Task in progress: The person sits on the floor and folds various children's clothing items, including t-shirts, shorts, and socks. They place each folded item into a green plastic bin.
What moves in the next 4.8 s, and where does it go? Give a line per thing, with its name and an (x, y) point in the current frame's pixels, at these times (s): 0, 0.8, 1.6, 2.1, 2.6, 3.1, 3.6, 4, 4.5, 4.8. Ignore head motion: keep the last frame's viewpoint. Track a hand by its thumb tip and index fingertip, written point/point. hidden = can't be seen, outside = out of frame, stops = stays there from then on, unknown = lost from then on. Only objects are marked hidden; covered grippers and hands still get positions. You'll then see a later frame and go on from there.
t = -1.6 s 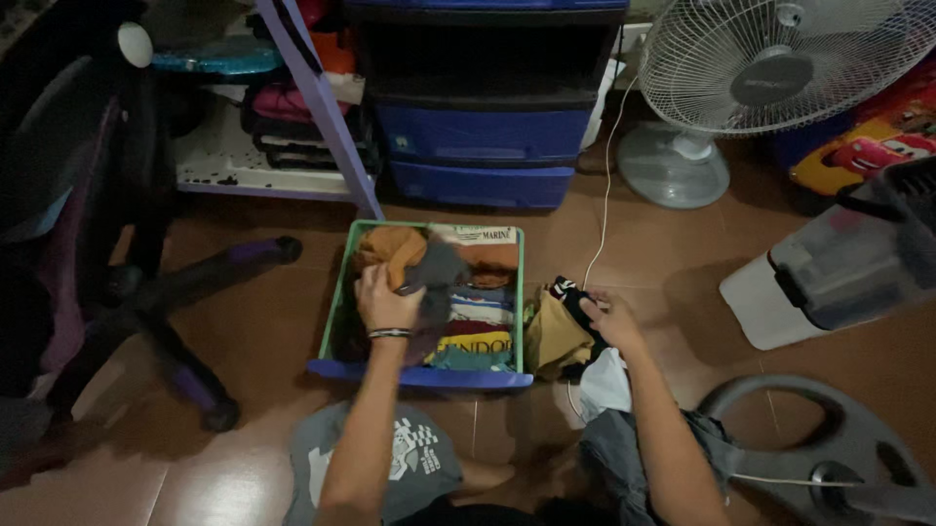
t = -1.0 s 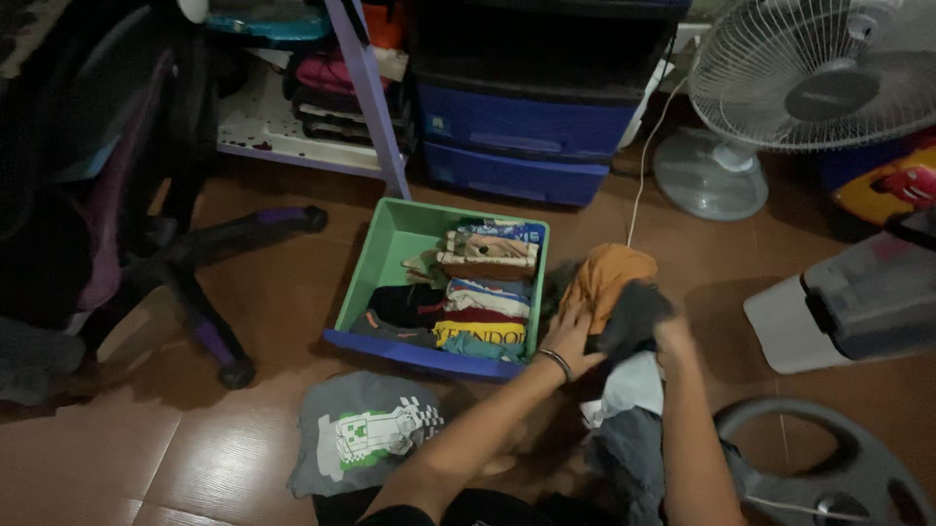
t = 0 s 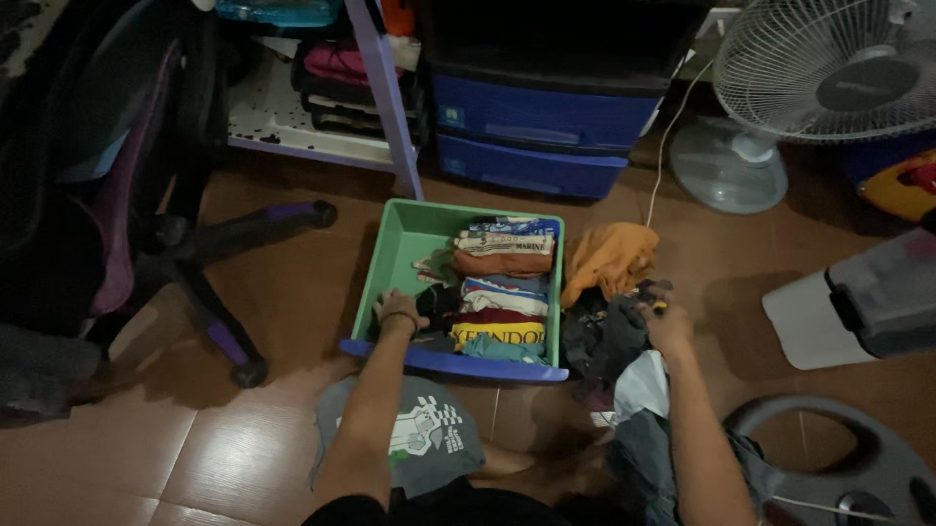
dark gray garment: (607, 339) hidden (661, 306) stops
black garment: (436, 305) (609, 324) (613, 335) stops
orange Chopper wanted-poster shirt: (503, 254) (503, 254) (525, 271) (565, 261) (634, 292) (603, 318) (575, 333) (568, 326) (577, 317) (564, 322)
left hand: (428, 320)/(411, 300) (540, 312)/(540, 283) (496, 290)/(508, 264) (553, 260)/(548, 236) (558, 400)/(563, 351) (522, 312)/(549, 317) (498, 314)/(537, 314) (523, 327)/(520, 299) (537, 314)/(529, 294) (479, 305)/(475, 293)
right hand: (645, 304)/(654, 290) (624, 307)/(630, 287) (601, 346)/(601, 325) (637, 293)/(600, 296) (662, 309)/(650, 291) (632, 337)/(612, 299) (617, 307)/(602, 307) (605, 329)/(593, 308) (615, 320)/(618, 301) (608, 310)/(610, 281)

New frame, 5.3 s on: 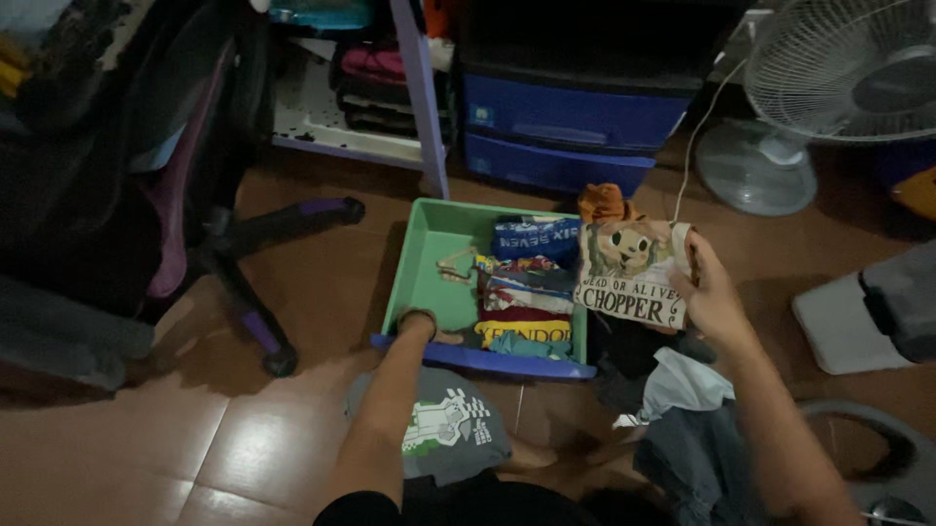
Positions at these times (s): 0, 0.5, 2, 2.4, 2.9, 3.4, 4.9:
orange Chopper wanted-poster shirt: (633, 272) (642, 264) (436, 275) (461, 276) stops
gray shirt with white and red lettering: (450, 335) (448, 320) (413, 417) (479, 318) (541, 312) (592, 269) (556, 282)
left hand: (454, 349)/(437, 323) (460, 306)/(444, 285) (424, 425)/(431, 400) (434, 293)/(454, 276) (495, 319)/(485, 282) (581, 323)/(577, 278) (618, 357)/(613, 288)
right hand: (670, 273)/(679, 234) (678, 269)/(693, 228) (467, 288)/(454, 271) (543, 289)/(509, 297) (571, 303)/(576, 266) (629, 266)/(566, 273) (609, 274)/(570, 280)

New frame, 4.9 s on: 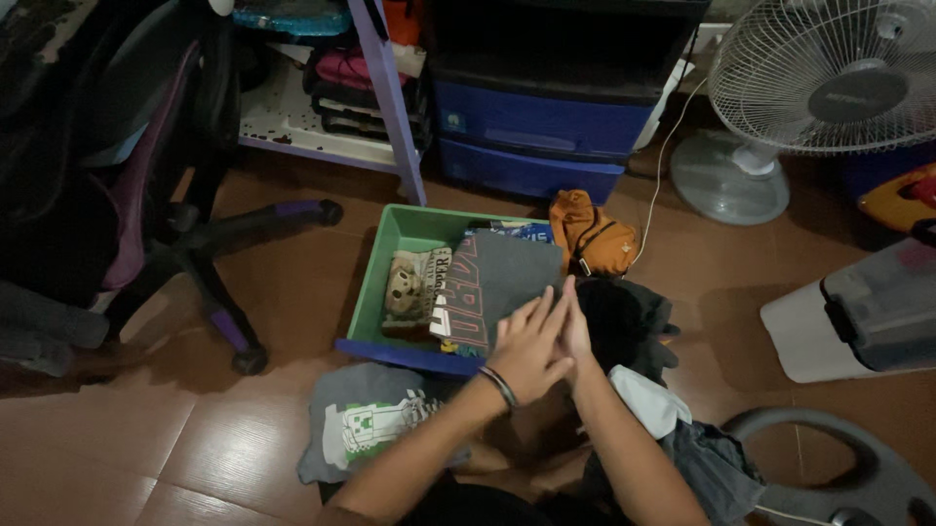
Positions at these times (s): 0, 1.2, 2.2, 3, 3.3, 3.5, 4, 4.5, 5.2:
gray shirt with white and red lettering: (494, 286) (455, 282) (417, 278) (418, 285) (421, 290) (413, 304) (388, 297) stops
teal shirt: hidden hidden (483, 351) (502, 326) (509, 320) (515, 318) (487, 322) (474, 309) (534, 372)
left hand: (569, 363)/(565, 294) (434, 309)/(432, 290) (430, 316)/(436, 292) (408, 298)/(412, 266) (400, 293)/(405, 266) (413, 318)/(418, 293) (480, 306)/(499, 289) (427, 286)/(456, 271) (508, 339)/(527, 279)
right hand: (568, 281)/(530, 286) (509, 311)/(502, 288) (502, 363)/(501, 349) (533, 300)/(540, 301) (532, 303)/(542, 291) (536, 296)/(536, 294) (471, 389)/(453, 366) (551, 279)/(516, 295) (530, 337)/(512, 308)

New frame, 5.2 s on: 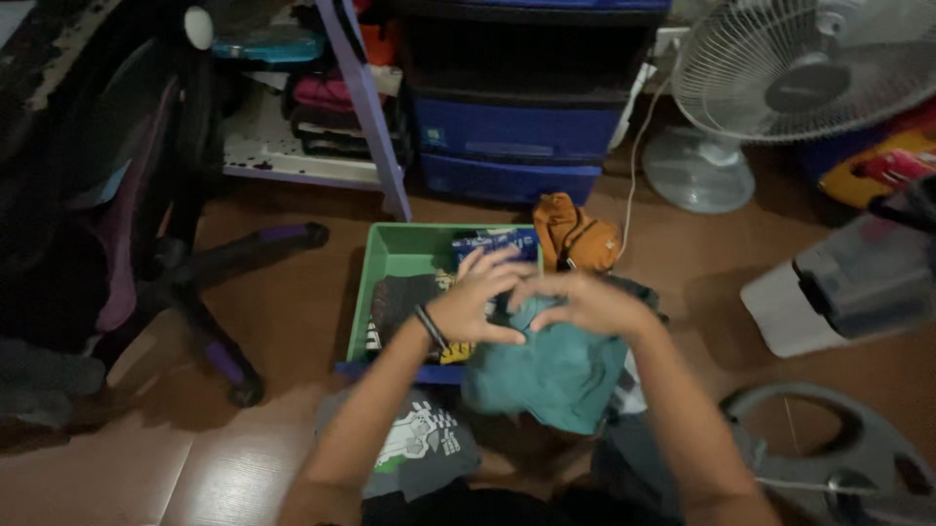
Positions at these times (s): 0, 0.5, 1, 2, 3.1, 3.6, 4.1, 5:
teal shirt: (544, 367) (487, 317) (467, 366) (466, 348) (549, 408) (492, 344) (478, 337) (506, 375)
left hand: (515, 338)/(529, 279) (447, 313)/(435, 290) (456, 362)/(468, 304) (457, 306)/(470, 287) (442, 298)/(464, 293) (401, 310)/(414, 292) (411, 304)/(412, 263) (469, 453)/(453, 442)
right hand: (537, 334)/(518, 307) (576, 284)/(584, 283) (505, 284)/(497, 275) (500, 298)/(510, 284) (587, 337)/(552, 332) (567, 317)/(556, 314) (544, 295)/(538, 271) (586, 432)/(573, 414)

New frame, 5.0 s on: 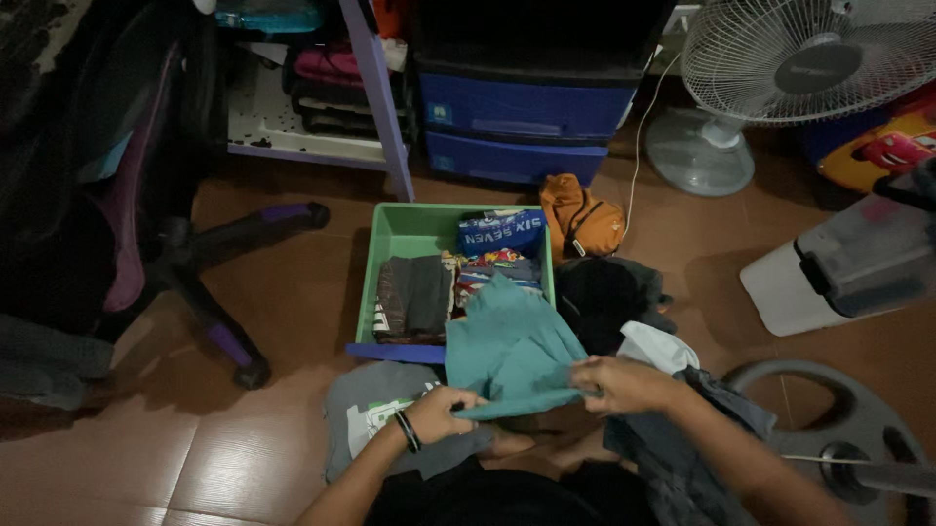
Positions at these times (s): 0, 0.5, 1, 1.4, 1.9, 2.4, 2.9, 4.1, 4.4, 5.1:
teal shirt: (512, 351) (518, 333) (510, 336) (521, 351) (522, 349) (519, 333) (433, 263) (421, 290) stops
maroon Gryffindor sweater: (483, 310) (483, 310) (483, 310) (483, 310) (483, 310) (483, 310) (483, 310) (494, 313) (505, 296) (511, 282)
left hand: (477, 426)/(460, 416) (456, 330)/(452, 317) (463, 349)/(461, 336) (474, 372)/(462, 355) (497, 355)/(466, 335) (494, 349)/(481, 322) (410, 285)/(385, 260) (454, 317)/(447, 304) (461, 296)/(454, 290) (475, 296)/(475, 238)
right hand: (591, 404)/(577, 387) (556, 313)/(558, 299) (551, 346)/(543, 306) (554, 356)/(574, 327) (549, 343)/(557, 333) (553, 330)/(554, 319) (461, 219)/(465, 187) (517, 295)/(520, 296) (530, 270)/(533, 277) (554, 252)/(545, 259)

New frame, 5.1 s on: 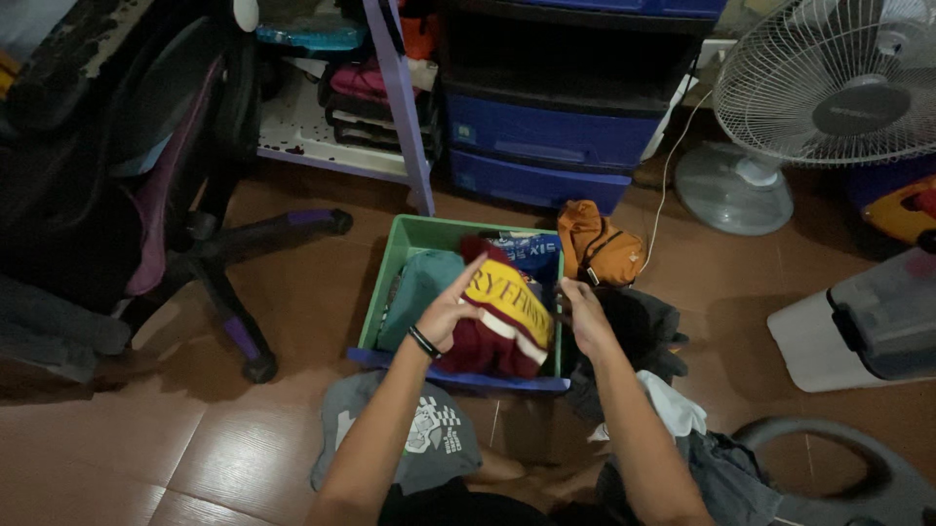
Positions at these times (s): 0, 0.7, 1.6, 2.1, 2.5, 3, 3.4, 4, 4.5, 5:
maroon Gryffindor sweater: (500, 311) (518, 320) (516, 391) (558, 273) (603, 236) (652, 251) (649, 237) (600, 240) (582, 259) (563, 321)
left hand: (478, 318)/(484, 260) (463, 284)/(489, 244) (569, 100)/(607, 60) (459, 38)/(425, 4) outside (397, 21)/outside (359, 35)/outside (417, 3)/outside (470, 60)/(458, 31) (510, 101)/(454, 86)
right hand: (566, 280)/(557, 286) (597, 304)/(561, 278) (567, 278)/(578, 197) (847, 116)/(905, 129) (913, 38)/outside outside outside (881, 65)/(864, 37) (775, 93)/(790, 69) (709, 124)/(746, 104)

